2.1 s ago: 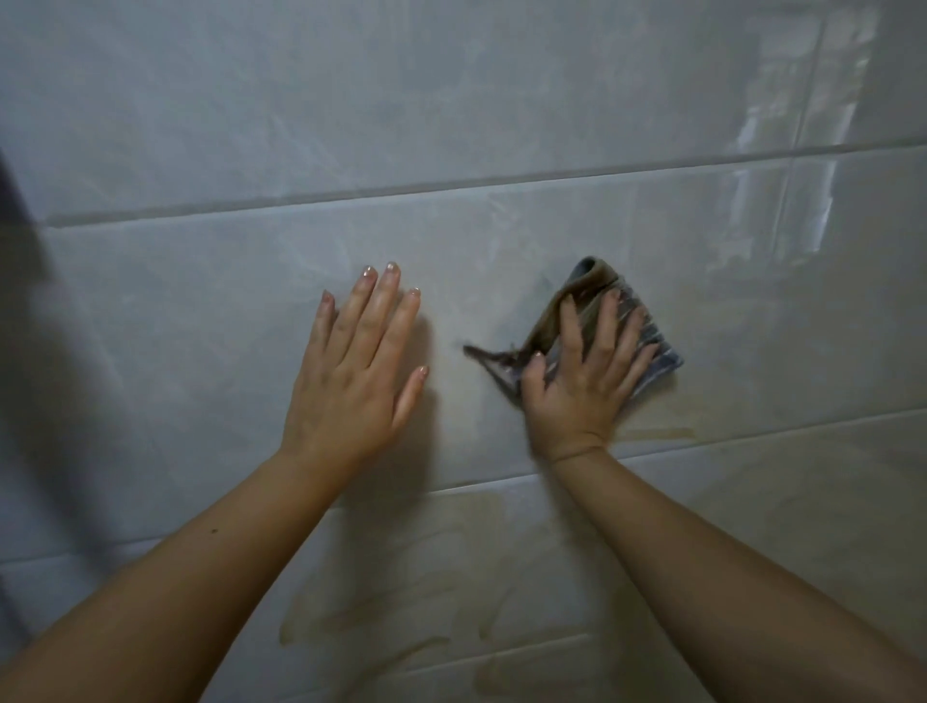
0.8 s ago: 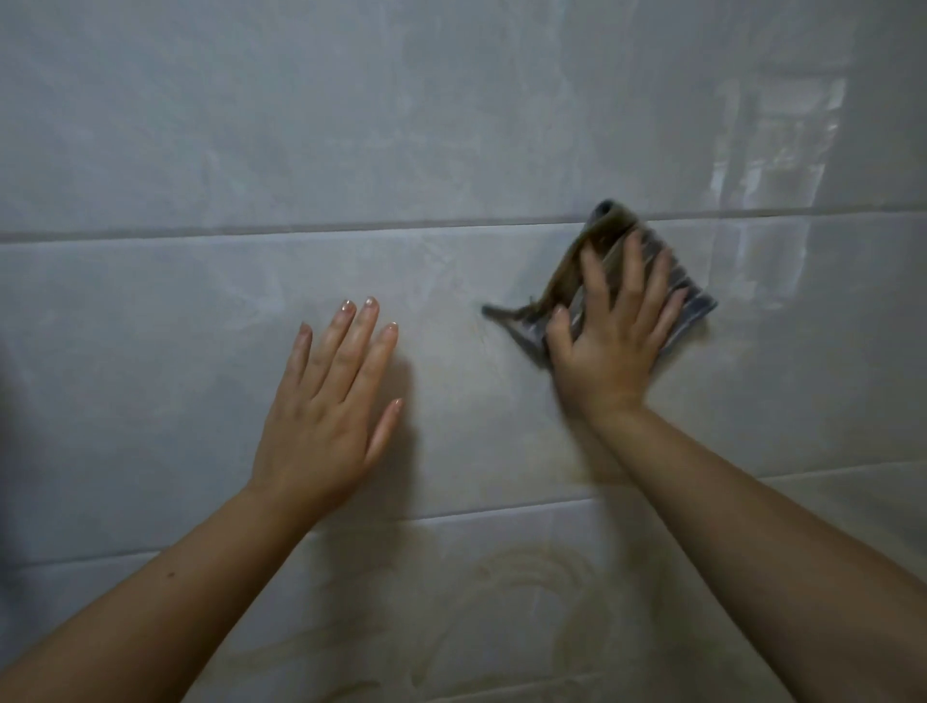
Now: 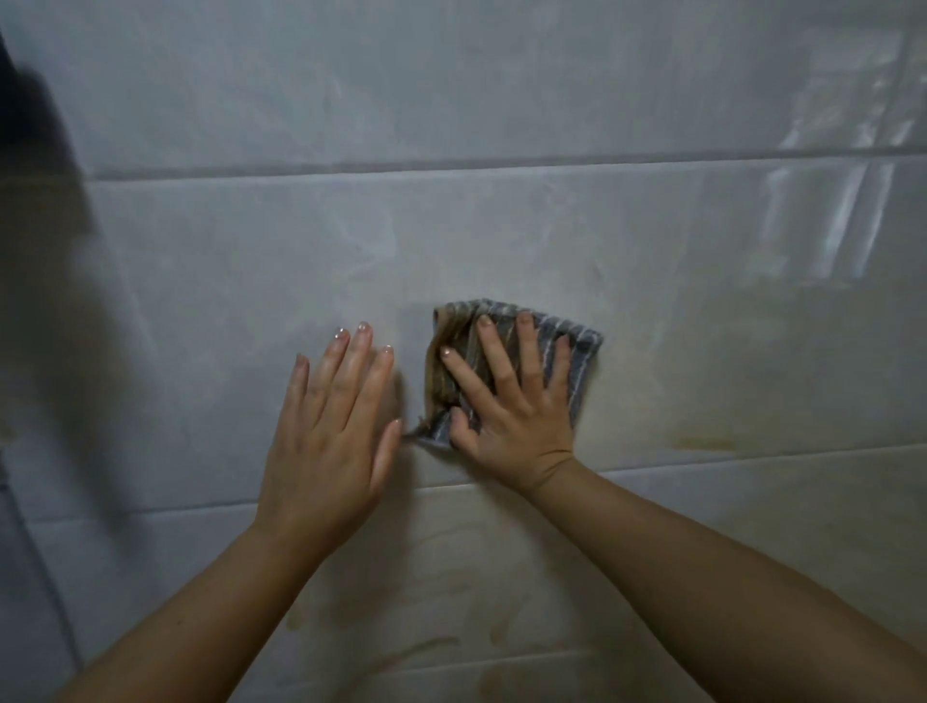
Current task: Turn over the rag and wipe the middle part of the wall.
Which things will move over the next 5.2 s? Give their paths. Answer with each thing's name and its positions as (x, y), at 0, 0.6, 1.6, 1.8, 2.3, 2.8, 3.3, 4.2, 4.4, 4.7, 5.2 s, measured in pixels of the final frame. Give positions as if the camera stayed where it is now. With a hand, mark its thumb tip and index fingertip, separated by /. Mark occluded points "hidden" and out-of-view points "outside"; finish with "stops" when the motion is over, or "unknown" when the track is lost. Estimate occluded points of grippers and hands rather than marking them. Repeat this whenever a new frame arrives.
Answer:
striped grey rag: (507, 368) (717, 370) (792, 275) (764, 397) (495, 422) (268, 426) (359, 524) (413, 527) (372, 593) (338, 524) (375, 555)
left hand: (391, 419)/(376, 346) (504, 415)/(494, 347) (561, 415)/(554, 347) (518, 447)/(505, 381) (294, 525)/(270, 457) (176, 565)/(149, 501) (298, 588)/(275, 537) (280, 676)/(252, 639) (266, 695)/(240, 654) outside/(215, 668) outside/(222, 660)
right hand: (455, 400)/(444, 342) (663, 386)/(658, 336) (726, 316)/(737, 259) (702, 413)/(711, 369) (448, 448)/(442, 398) (233, 466)/(198, 416) (333, 554)/(299, 520) (358, 560)/(355, 512) (351, 614)/(323, 579) (291, 555)/(282, 503) (333, 582)/(319, 536)

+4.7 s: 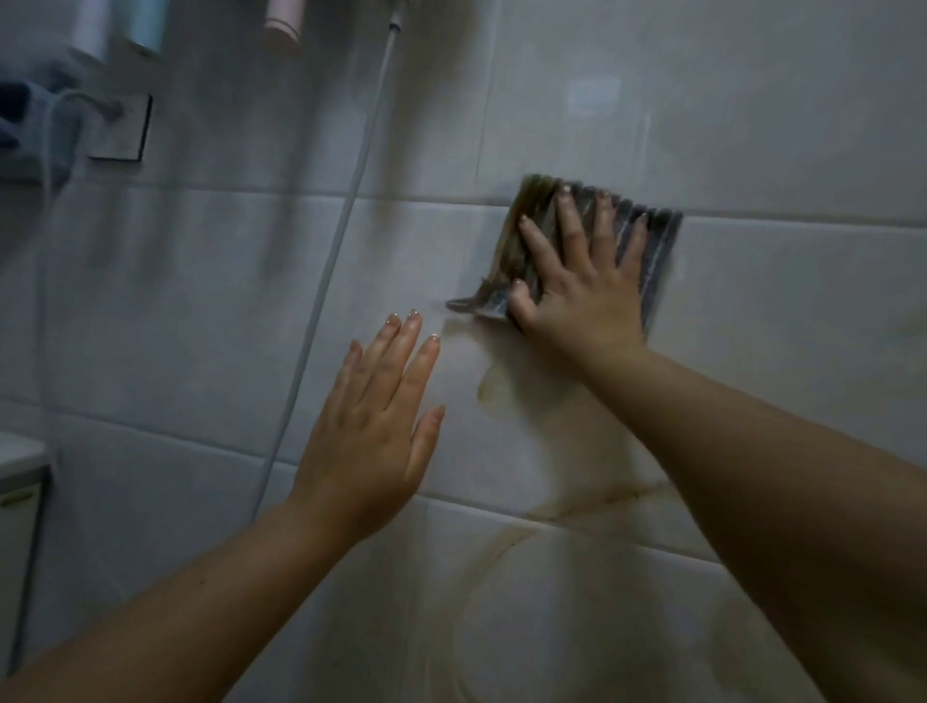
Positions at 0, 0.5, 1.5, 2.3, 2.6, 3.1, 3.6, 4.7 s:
striped grey rag: (582, 255) (614, 305) (602, 288) (689, 461) (637, 450) (760, 395) (873, 362) outside
left hand: (433, 406)/(428, 335) (430, 422)/(424, 356) (425, 431)/(433, 373) (429, 436)/(429, 380) (440, 434)/(431, 370) (487, 432)/(472, 368) (674, 470)/(658, 346) (749, 489)/(732, 345)
right hand: (520, 283)/(533, 218) (549, 342)/(553, 276) (534, 318)/(536, 256) (619, 479)/(626, 414) (590, 473)/(583, 409) (688, 417)/(705, 350) (785, 383)/(810, 318) (858, 378)/(872, 307)

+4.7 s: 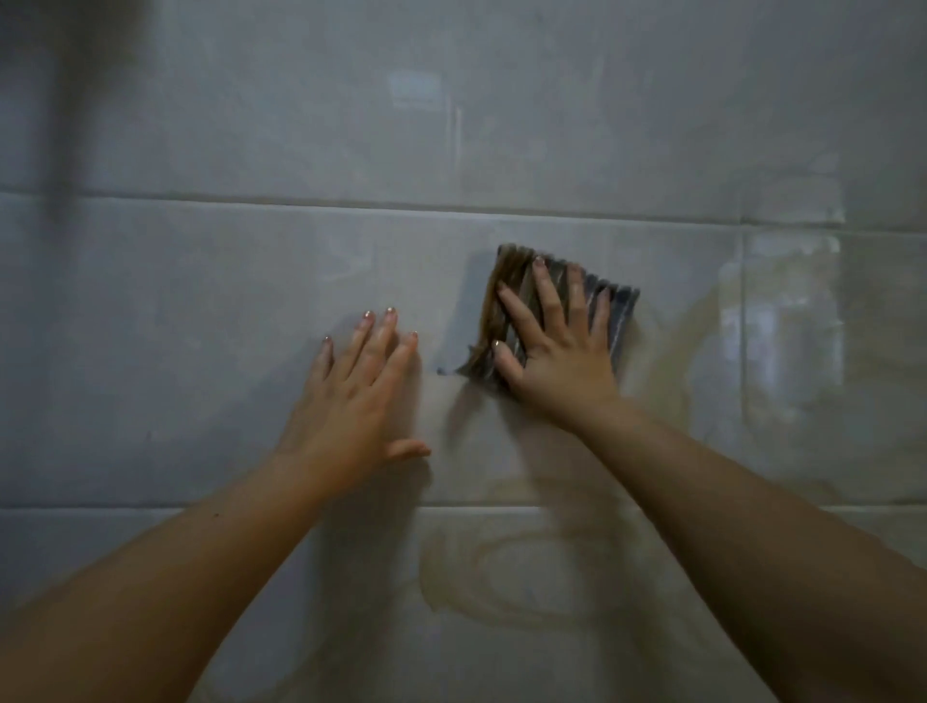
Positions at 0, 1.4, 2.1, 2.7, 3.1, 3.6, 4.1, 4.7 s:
striped grey rag: (555, 316) (697, 258) (708, 288) (619, 425) (673, 475) (630, 477) (598, 459) (407, 457)
left hand: (435, 440)/(407, 320) (502, 441)/(478, 332) (479, 439)/(461, 338) (443, 462)/(430, 387) (442, 462)/(430, 385) (418, 458)/(415, 398) (328, 474)/(327, 415) (168, 498)/(169, 437)
right hand: (508, 337)/(520, 280) (637, 268)/(669, 220) (650, 295)/(679, 249) (560, 448)/(578, 391) (598, 490)/(645, 432) (552, 484)/(600, 434) (526, 484)/(568, 421) (350, 483)/(361, 425)

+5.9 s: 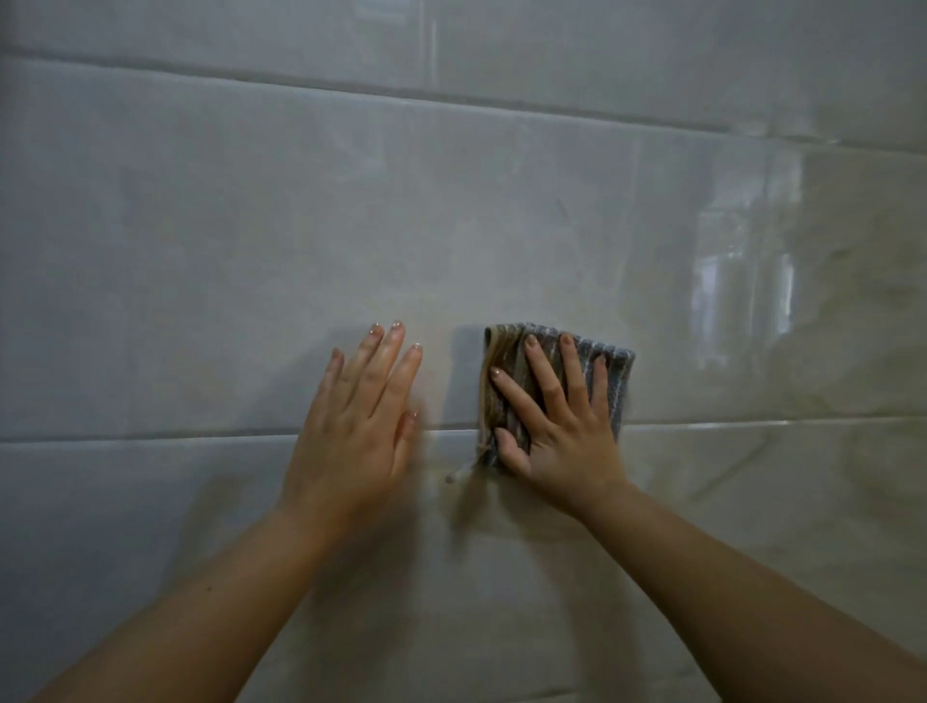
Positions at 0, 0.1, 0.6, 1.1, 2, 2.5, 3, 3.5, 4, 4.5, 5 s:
striped grey rag: (553, 388) (592, 389) (772, 355) (790, 232) (813, 211) (822, 283) (783, 357) (828, 349) (917, 242) outside outside
left hand: (404, 403)/(405, 341) (445, 396)/(445, 336) (627, 377)/(622, 320) (712, 311)/(700, 257) (724, 305)/(697, 250) (724, 305)/(704, 246) (725, 304)/(707, 244) (726, 304)/(702, 245) (798, 323)/(768, 255) (812, 345)/(784, 247) (806, 348)/(774, 255)
right hand: (499, 420)/(498, 363) (545, 416)/(547, 361) (707, 384)/(718, 329) (744, 259)/(746, 202) (746, 246)/(755, 188) (763, 302)/(782, 242) (727, 384)/(738, 328) (789, 367)/(808, 314) (862, 257)/(882, 210) (903, 227)/(926, 180) (912, 205)/outside

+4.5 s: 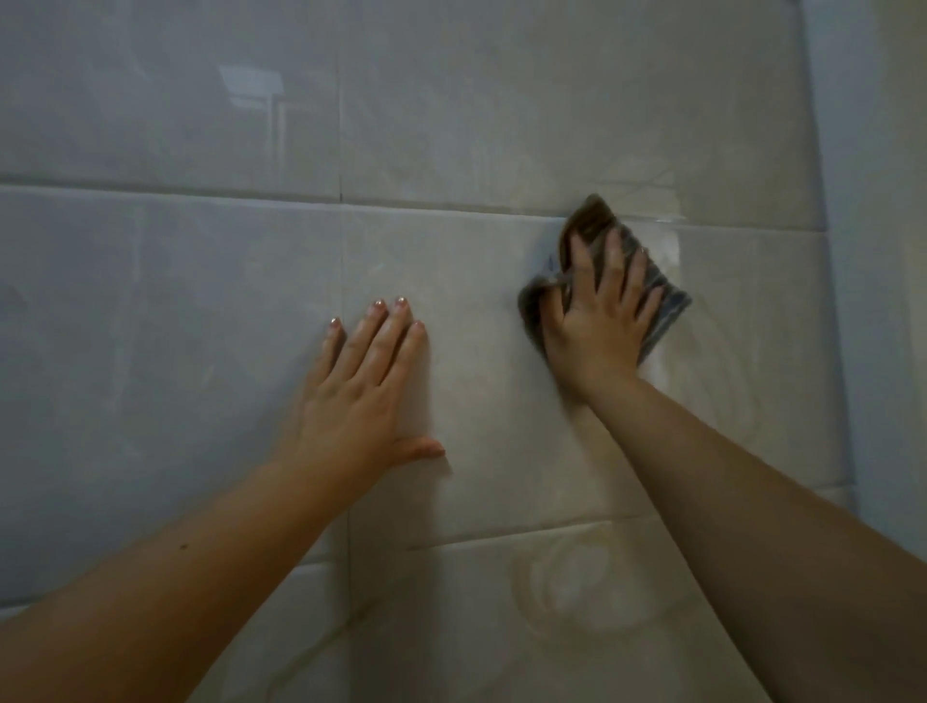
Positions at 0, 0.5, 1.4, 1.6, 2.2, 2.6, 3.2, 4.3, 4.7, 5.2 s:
striped grey rag: (605, 275) (615, 267) (378, 464) (502, 459) (628, 408) (694, 308) (677, 322) (761, 414) (639, 443) (497, 463)
left hand: (442, 444)/(405, 325) (440, 448)/(404, 333) (272, 460)/(285, 390) (325, 469)/(338, 403) (500, 445)/(488, 380) (514, 433)/(476, 361) (521, 428)/(485, 352) (491, 448)/(483, 390) (396, 495)/(396, 431) (281, 538)/(285, 465)
right hand: (541, 295)/(573, 241) (559, 269)/(590, 224) (322, 497)/(323, 424) (455, 487)/(466, 421) (551, 438)/(579, 369) (620, 338)/(642, 280) (621, 337)/(635, 279) (700, 416)/(733, 375) (583, 476)/(593, 415) (406, 502)/(451, 422)

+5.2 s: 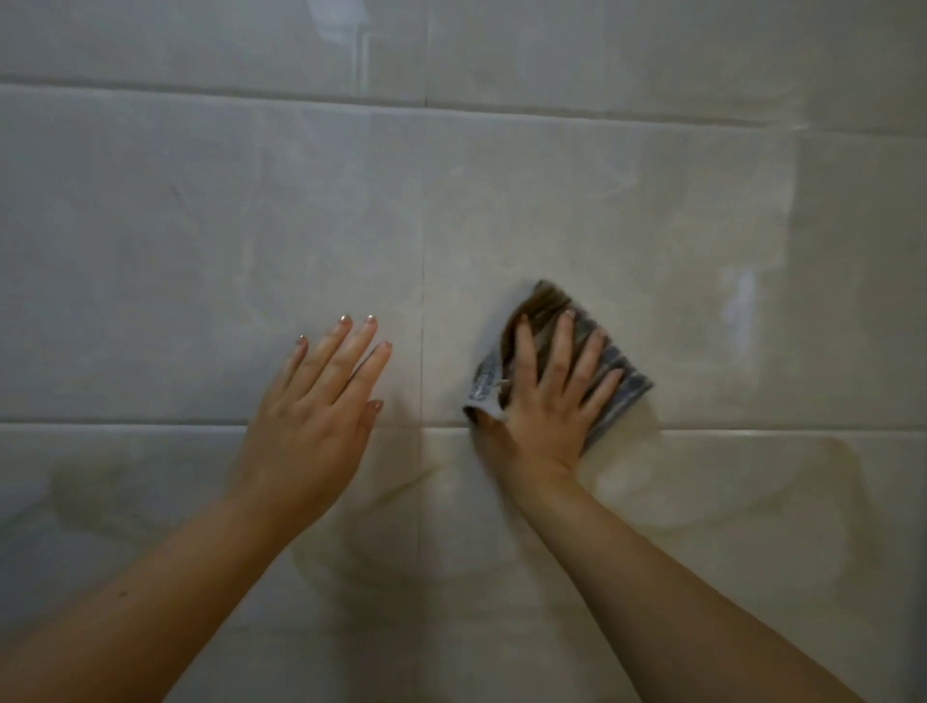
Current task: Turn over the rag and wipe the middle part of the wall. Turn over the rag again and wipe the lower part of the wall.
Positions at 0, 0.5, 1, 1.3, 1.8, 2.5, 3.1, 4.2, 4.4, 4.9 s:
striped grey rag: (556, 365) (620, 385) (851, 408) (794, 426) (589, 637) outside outside outside outside outside
left hand: (369, 396)/(373, 341) (480, 403)/(488, 356) (581, 430)/(590, 380) (595, 458)/(603, 406) (603, 606)/(573, 562) (469, 678)/(503, 693) outside outside outside outside
right hand: (471, 393)/(516, 325) (563, 416)/(562, 357) (780, 415)/(828, 370) (741, 444)/(777, 400) (563, 611)/(579, 570) outside outside outside outside outside

